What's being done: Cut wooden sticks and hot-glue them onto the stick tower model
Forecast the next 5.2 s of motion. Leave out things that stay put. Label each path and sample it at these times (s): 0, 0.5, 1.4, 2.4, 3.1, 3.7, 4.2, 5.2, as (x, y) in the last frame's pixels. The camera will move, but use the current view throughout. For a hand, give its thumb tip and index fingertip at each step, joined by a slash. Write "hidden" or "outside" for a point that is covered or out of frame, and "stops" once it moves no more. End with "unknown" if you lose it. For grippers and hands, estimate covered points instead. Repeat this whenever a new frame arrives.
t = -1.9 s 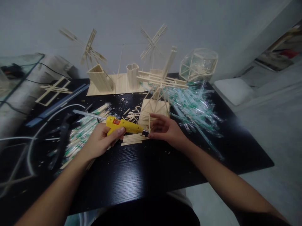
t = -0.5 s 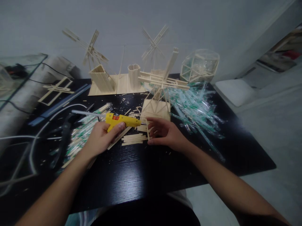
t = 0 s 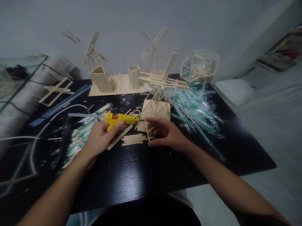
yellow hot glue gun: (119, 119) (112, 116) (110, 124) stops
short wooden stick piece: (147, 131) (154, 122) (155, 120) (153, 122) (148, 129) (146, 130) stops
left hand: (122, 124)/(117, 136) (114, 122)/(109, 117) (141, 129)/(144, 129) (141, 129)/(137, 129) (145, 134)/(142, 134) stops
right hand: (150, 147)/(145, 121) (150, 132)/(155, 115) (151, 130)/(157, 113) (150, 134)/(155, 112) (148, 141)/(147, 118) (149, 142)/(145, 119) stops

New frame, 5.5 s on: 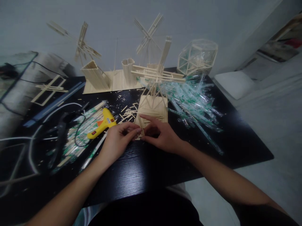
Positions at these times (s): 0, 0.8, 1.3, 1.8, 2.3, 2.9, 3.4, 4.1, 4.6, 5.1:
short wooden stick piece: (141, 127) (135, 124) (135, 125) (138, 127) (138, 130) (139, 130) (138, 126) stops
left hand: (142, 130)/(140, 130) (128, 121)/(126, 123) (132, 127)/(130, 122) (131, 128)/(131, 125) (132, 132)/(132, 130) (133, 133)/(134, 130) (130, 129)/(130, 126) (133, 130)/(133, 127) stops
right hand: (142, 139)/(139, 116) (144, 133)/(146, 122) (145, 131)/(147, 127) (146, 132)/(147, 129) (145, 135)/(146, 131) (144, 133)/(144, 130) (148, 123)/(149, 125) (148, 123)/(150, 131) (143, 133)/(146, 131) (147, 121)/(148, 128)

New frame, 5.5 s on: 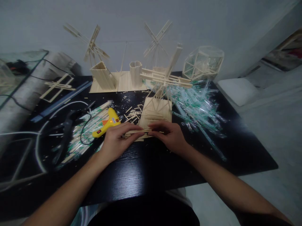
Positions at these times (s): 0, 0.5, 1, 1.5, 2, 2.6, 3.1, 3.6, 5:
left hand: (143, 133)/(142, 131) (135, 125)/(136, 132) (134, 125)/(134, 132) (135, 125)/(133, 133) (133, 124)/(133, 131) (137, 125)/(135, 135) (140, 126)/(138, 135) (141, 127)/(139, 137) (142, 129)/(138, 140)
right hand: (148, 134)/(148, 128) (151, 127)/(152, 124) (149, 131)/(150, 126) (150, 131)/(152, 127) (154, 125)/(154, 130) (147, 134)/(148, 127) (149, 132)/(149, 131) (148, 133)/(148, 132) (148, 136)/(146, 135)

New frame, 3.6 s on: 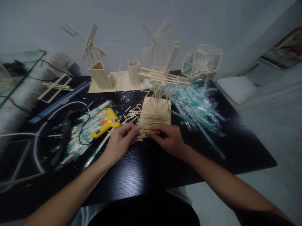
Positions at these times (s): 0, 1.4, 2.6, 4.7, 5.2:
black cutting shears: (66, 135) (66, 135) (66, 135) (66, 135) (57, 133)
short wooden stick piece: (147, 131) (144, 132) (144, 131) (146, 137) (145, 133)
left hand: (140, 127)/(137, 137) (141, 129)/(137, 140) (143, 131)/(142, 130) (74, 123)/(59, 116) (61, 141)/(55, 131)
right hand: (147, 133)/(147, 131) (146, 135)/(145, 134) (146, 136)/(144, 135) (144, 136)/(146, 139) (143, 138)/(144, 133)

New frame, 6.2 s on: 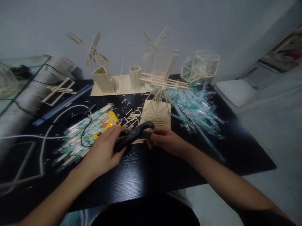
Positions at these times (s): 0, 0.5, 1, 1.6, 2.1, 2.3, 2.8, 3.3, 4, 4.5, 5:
black cutting shears: (134, 135) (137, 138) (137, 137) (88, 124) (68, 129) (69, 131) (68, 139) stops
short wooden stick piece: (149, 132) (152, 140) (152, 139) (150, 138) (144, 134) (144, 134) (143, 135) (142, 137) stops
left hand: (124, 143)/(127, 132) (127, 145)/(130, 139) (135, 144)/(128, 143) (94, 125)/(90, 134) (74, 133)/(50, 142) (77, 133)/(58, 139) (125, 140)/(125, 130) (138, 142)/(142, 137) (138, 142)/(141, 137) stops
right hand: (150, 136)/(149, 141) (152, 138)/(150, 142) (151, 135)/(151, 141) (148, 134)/(148, 138) (144, 139)/(143, 136) (144, 138)/(144, 137) stops

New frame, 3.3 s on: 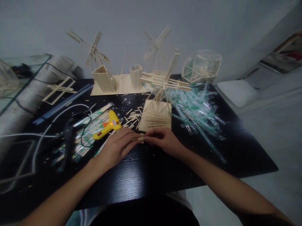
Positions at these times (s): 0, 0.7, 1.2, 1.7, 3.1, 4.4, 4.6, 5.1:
yellow hot glue gun: (110, 124) (110, 124) (110, 124) (110, 124) (110, 124) (110, 124) (109, 116) (112, 121)
short wooden stick piece: (143, 137) (142, 138) (142, 137) (142, 137) (142, 134) (153, 122) (152, 120) (155, 123)
left hand: (138, 142)/(142, 137) (138, 142)/(142, 137) (137, 142)/(140, 138) (136, 142)/(139, 138) (137, 138)/(136, 139) (133, 137)/(134, 136) (122, 129)/(124, 129) (110, 129)/(108, 122)
right hand: (143, 140)/(144, 139) (143, 140)/(143, 138) (143, 141)/(142, 137) (144, 139)/(143, 138) (146, 134)/(146, 137) (156, 125)/(153, 126) (158, 125)/(153, 125) (154, 125)/(156, 118)

